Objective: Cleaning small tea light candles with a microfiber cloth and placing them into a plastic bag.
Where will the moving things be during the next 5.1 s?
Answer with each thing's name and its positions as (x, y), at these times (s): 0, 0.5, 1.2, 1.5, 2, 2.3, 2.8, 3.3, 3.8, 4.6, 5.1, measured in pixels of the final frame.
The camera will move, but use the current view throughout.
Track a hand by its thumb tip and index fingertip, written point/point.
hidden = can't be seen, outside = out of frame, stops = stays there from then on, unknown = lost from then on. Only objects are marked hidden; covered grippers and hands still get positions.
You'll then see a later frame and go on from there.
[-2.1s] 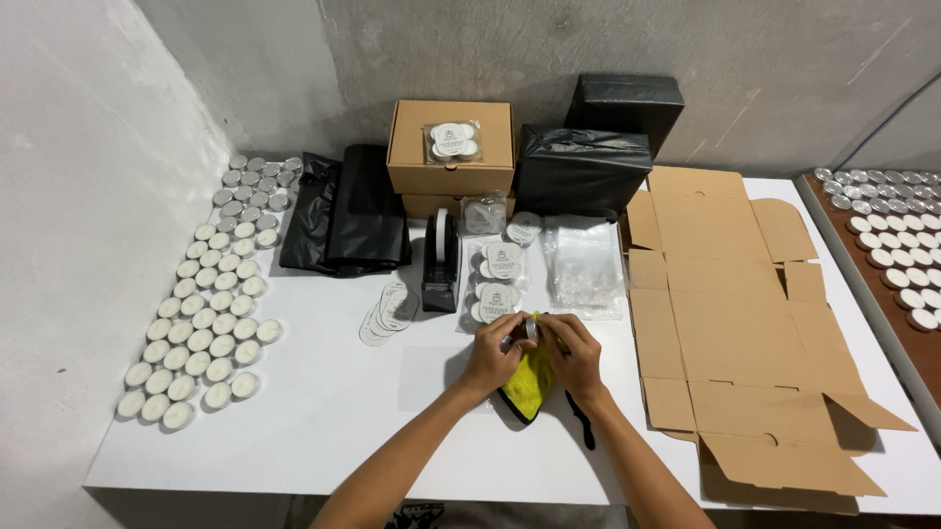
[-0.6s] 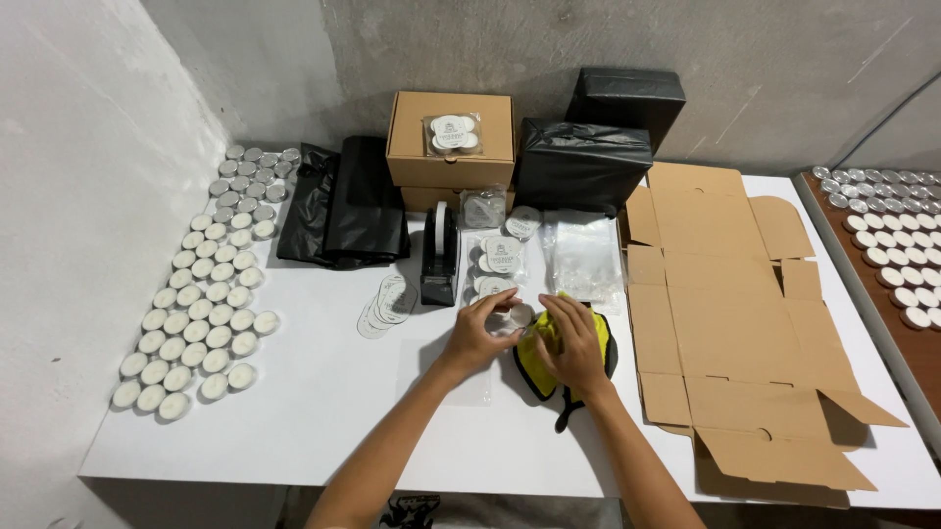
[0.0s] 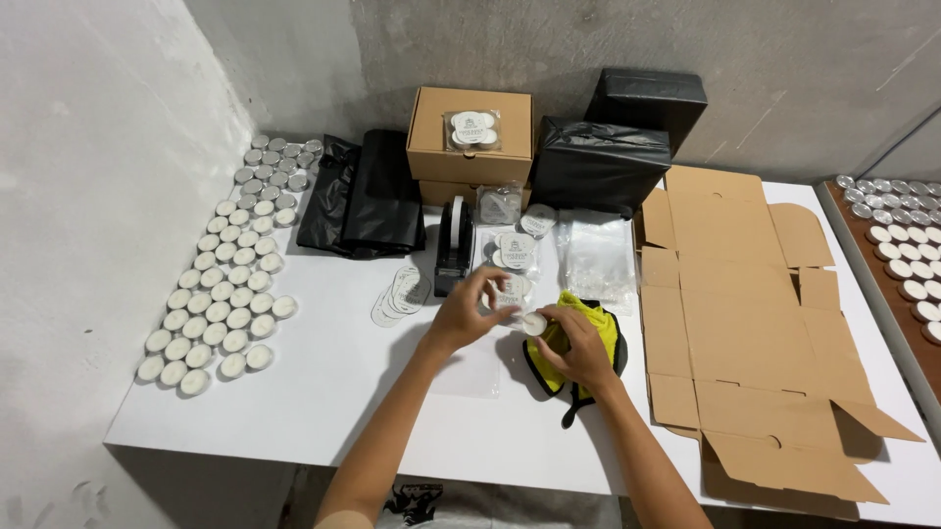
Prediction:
tea light candle: (534, 323) (530, 323) (530, 322) (531, 323) (531, 323) (531, 324) (524, 343) (488, 378) (488, 382) (480, 357) (472, 347)
clear plastic bag: (465, 369) (458, 364) (429, 379) (421, 366) (458, 354) (458, 350) (460, 348) (454, 345) (455, 350) (461, 340) (462, 344)
left hand: (518, 310)/(509, 280) (461, 367)/(452, 330) (425, 349)/(436, 333) (445, 375)/(436, 349) (485, 395)/(465, 348) (464, 379)/(472, 364) (465, 378)/(462, 379) (442, 390)/(458, 375) (458, 374)/(452, 371) (464, 368)/(462, 364) (460, 373)/(460, 367)
right hand: (536, 334)/(538, 307) (533, 335)/(534, 309) (533, 335)/(533, 311) (532, 336)/(534, 311) (533, 336)/(535, 311) (533, 337)/(533, 312) (525, 353)/(523, 326) (494, 390)/(491, 364) (493, 395)/(490, 367) (488, 368)/(489, 361) (482, 383)/(483, 371)

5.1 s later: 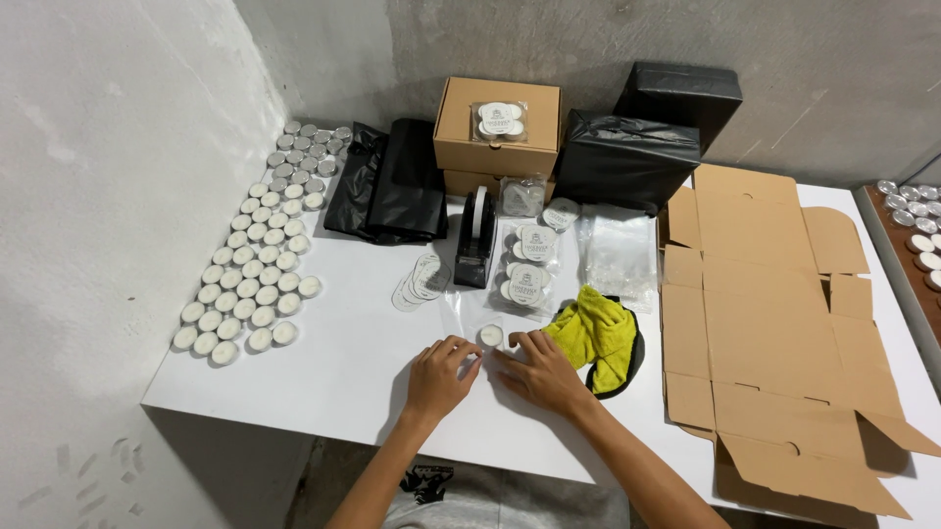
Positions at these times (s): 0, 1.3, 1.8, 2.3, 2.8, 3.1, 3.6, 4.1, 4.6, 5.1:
yellow microfiber cloth: (600, 336) (600, 336) (600, 336) (600, 336) (600, 336) (600, 336) (589, 341) (577, 342) (578, 350) (572, 353)
tea light candle: (309, 287) (309, 287) (309, 287) (309, 287) (329, 283) (351, 281) (593, 293) (598, 285) stops
clear plastic bag: (481, 332) (484, 342) (487, 357) (482, 350) stops
left hand: (478, 361)/(478, 355) (471, 381)/(474, 377) (472, 384)/(471, 383) (332, 294)/(332, 272) (331, 298)/(334, 271) (345, 292)/(333, 268) (580, 314)/(582, 287) (586, 304)/(584, 281) (587, 313)/(590, 292) (580, 306)/(584, 285)
right hand: (498, 372)/(499, 361) (496, 364)/(497, 345) (496, 376)/(492, 334) (497, 369)/(494, 330) (503, 369)/(500, 330) (510, 361)/(508, 336) (618, 325)/(613, 304) (596, 298)/(596, 283) (608, 305)/(613, 281) (600, 300)/(600, 282)

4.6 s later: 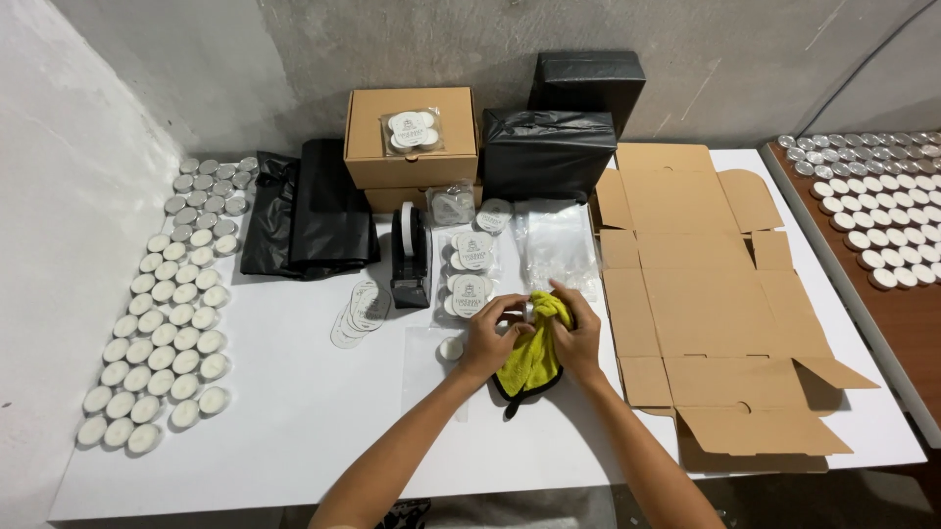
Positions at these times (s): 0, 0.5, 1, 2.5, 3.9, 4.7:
right hand: (550, 306)/(550, 282) (540, 304)/(537, 285) (540, 299)/(534, 295) (533, 316)/(537, 292) (533, 316)/(525, 303) (538, 311)/(532, 299)

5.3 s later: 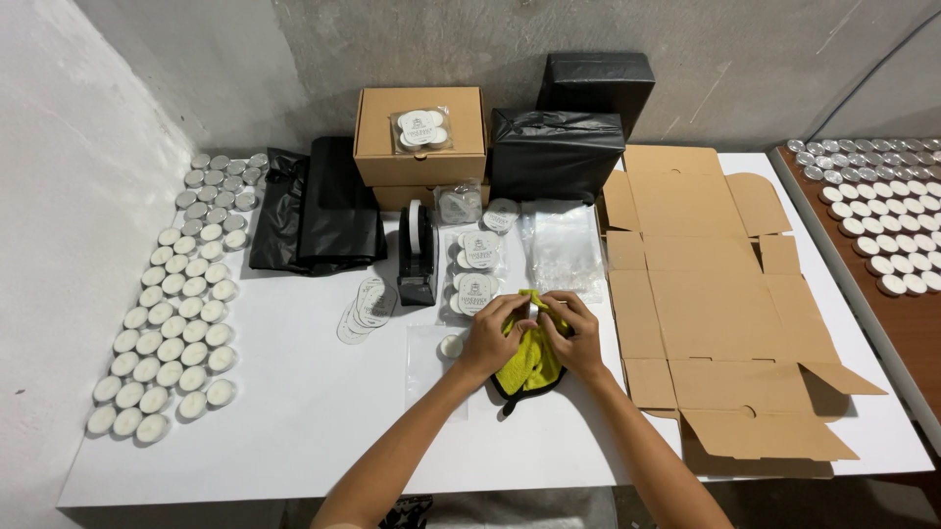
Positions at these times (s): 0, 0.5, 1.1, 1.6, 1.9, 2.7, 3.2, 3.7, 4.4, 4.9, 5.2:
right hand: (542, 309)/(538, 295) (549, 306)/(537, 297) (537, 325)/(537, 305) (550, 305)/(549, 297) (550, 306)/(548, 297) (544, 308)/(533, 296) (536, 320)/(523, 311) (532, 323)/(543, 289) (543, 318)/(544, 299) (546, 305)/(536, 295) (547, 303)/(537, 296)

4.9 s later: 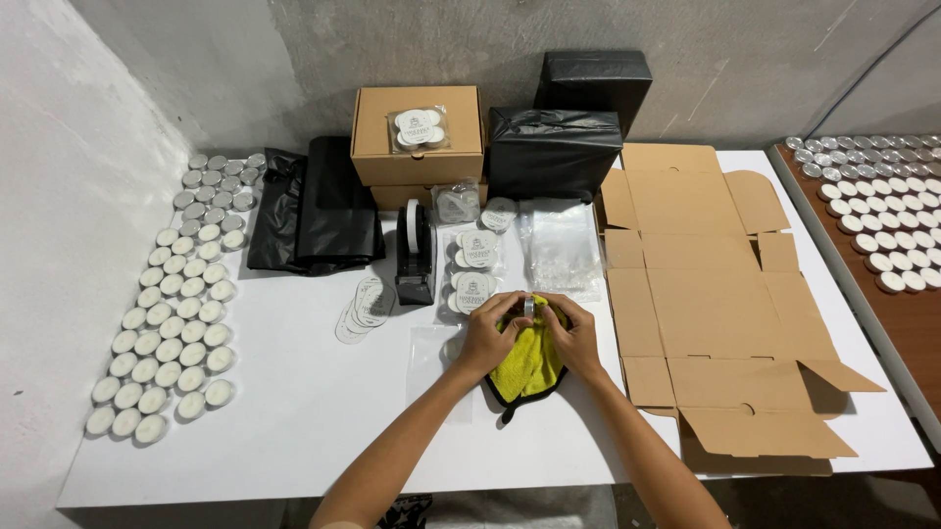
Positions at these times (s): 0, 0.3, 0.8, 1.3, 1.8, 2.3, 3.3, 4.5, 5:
right hand: (544, 303)/(534, 293) (545, 302)/(535, 294) (542, 307)/(531, 296) (530, 316)/(536, 290) (534, 321)/(539, 287) (528, 321)/(537, 289) (534, 313)/(526, 305) (528, 322)/(538, 286) (532, 313)/(539, 284)

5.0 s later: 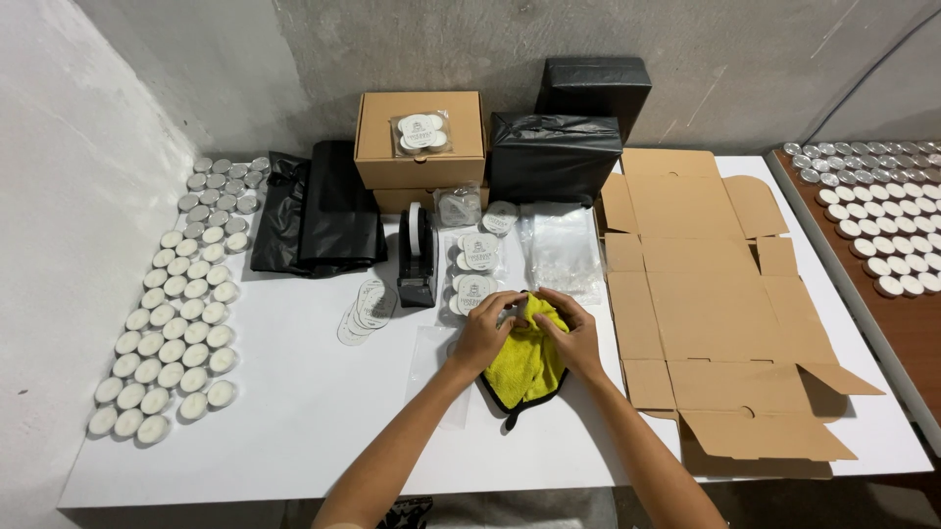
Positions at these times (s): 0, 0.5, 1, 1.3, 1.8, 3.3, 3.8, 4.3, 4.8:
right hand: (533, 315)/(540, 286) (529, 318)/(527, 296) (535, 325)/(539, 291) (540, 322)/(544, 296) (544, 310)/(532, 305) (539, 309)/(539, 306) (537, 308)/(536, 300) (524, 323)/(520, 306) (528, 326)/(526, 312)

